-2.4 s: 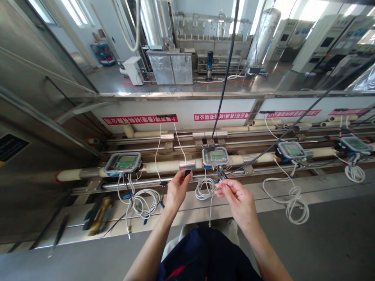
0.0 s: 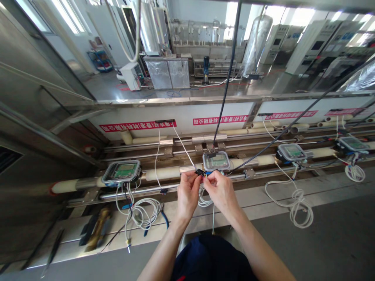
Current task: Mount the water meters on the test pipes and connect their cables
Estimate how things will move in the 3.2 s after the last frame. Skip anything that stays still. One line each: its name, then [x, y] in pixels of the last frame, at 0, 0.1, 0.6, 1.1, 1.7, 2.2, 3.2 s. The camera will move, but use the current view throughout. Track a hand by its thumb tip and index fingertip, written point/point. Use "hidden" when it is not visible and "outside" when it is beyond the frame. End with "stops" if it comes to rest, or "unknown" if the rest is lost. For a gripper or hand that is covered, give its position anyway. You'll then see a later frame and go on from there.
black clip connector on white lead: [200, 172] [200, 172] [199, 173] [198, 172] [200, 173] [200, 175] [208, 176]
coiled white meter cable: [204, 197] [204, 197] [204, 197] [204, 197] [205, 198] [205, 199] [207, 189]
left hand: [201, 177]/[196, 175] [201, 177]/[196, 175] [199, 178]/[195, 175] [199, 178]/[194, 175] [204, 179]/[195, 176] [204, 181]/[196, 177] [195, 194]/[190, 190]
right hand: [206, 179]/[206, 184] [205, 179]/[206, 184] [205, 178]/[205, 184] [204, 178]/[205, 183] [208, 181]/[207, 185] [207, 181]/[207, 186] [234, 212]/[236, 219]

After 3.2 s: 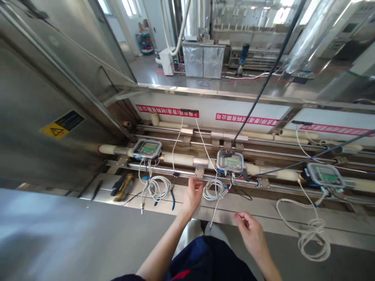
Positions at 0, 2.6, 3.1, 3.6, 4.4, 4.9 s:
coiled white meter cable: [158, 187] hidden hidden [151, 181] [142, 181] [143, 178]

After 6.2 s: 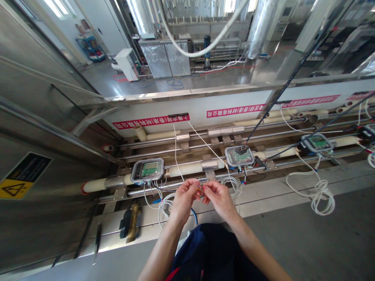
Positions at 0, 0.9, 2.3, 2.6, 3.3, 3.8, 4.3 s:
coiled white meter cable: [168, 209] [169, 208] [171, 212] [171, 213] [172, 211] [172, 212] [174, 213]
left hand: [200, 183]/[199, 183] [204, 183]/[204, 184] [181, 160]/[177, 151] [182, 161]/[177, 153] [181, 161]/[178, 154] [184, 163]/[178, 153] [185, 164]/[182, 156]
right hand: [203, 186]/[202, 190] [206, 188]/[206, 190] [193, 170]/[193, 173] [191, 170]/[192, 174] [190, 167]/[192, 172] [193, 167]/[193, 171] [192, 171]/[191, 173]

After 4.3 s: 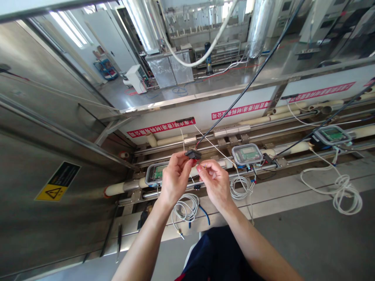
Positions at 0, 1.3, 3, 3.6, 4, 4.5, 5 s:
black clip connector on black lead: [193, 155] [195, 157] [212, 165] stops
black clip connector on white lead: [197, 187] [197, 187] [197, 187] [185, 183] [186, 179] [185, 172] [192, 175]
left hand: [193, 163]/[190, 155] [194, 164]/[192, 156] [200, 184]/[197, 184] [184, 168]/[184, 162] [193, 182]/[193, 175] [187, 176]/[187, 171] [190, 176]/[191, 169]
right hand: [199, 168]/[199, 170] [200, 165]/[200, 169] [207, 179]/[205, 175] [207, 176]/[205, 173] [207, 176]/[206, 175] stops

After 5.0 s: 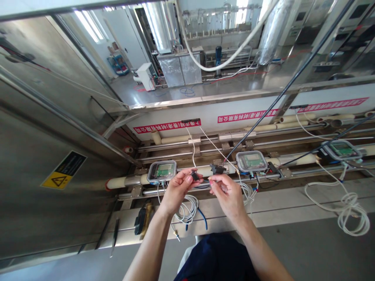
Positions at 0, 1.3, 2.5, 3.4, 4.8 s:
black clip connector on white lead: [195, 176] [198, 171] [197, 172] [200, 171] [203, 172]
left hand: [194, 178]/[195, 170] [198, 177]/[192, 174] [198, 179]/[193, 173] [203, 178]/[193, 175] [204, 178]/[198, 174]
right hand: [212, 182]/[209, 180] [208, 181]/[205, 183] [206, 182]/[203, 185] [208, 182]/[207, 184] [208, 181]/[207, 182]

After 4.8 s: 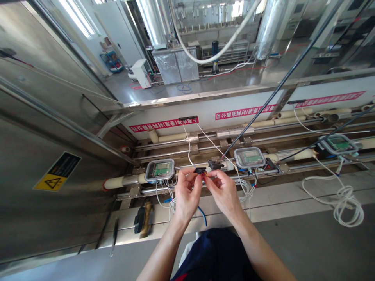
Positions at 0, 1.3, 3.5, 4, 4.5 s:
black clip connector on white lead: [200, 170] [208, 166] hidden hidden hidden
left hand: [201, 176]/[196, 173] [209, 168]/[204, 167] unknown
right hand: [205, 179]/[205, 180] [229, 194]/[226, 189] outside outside outside

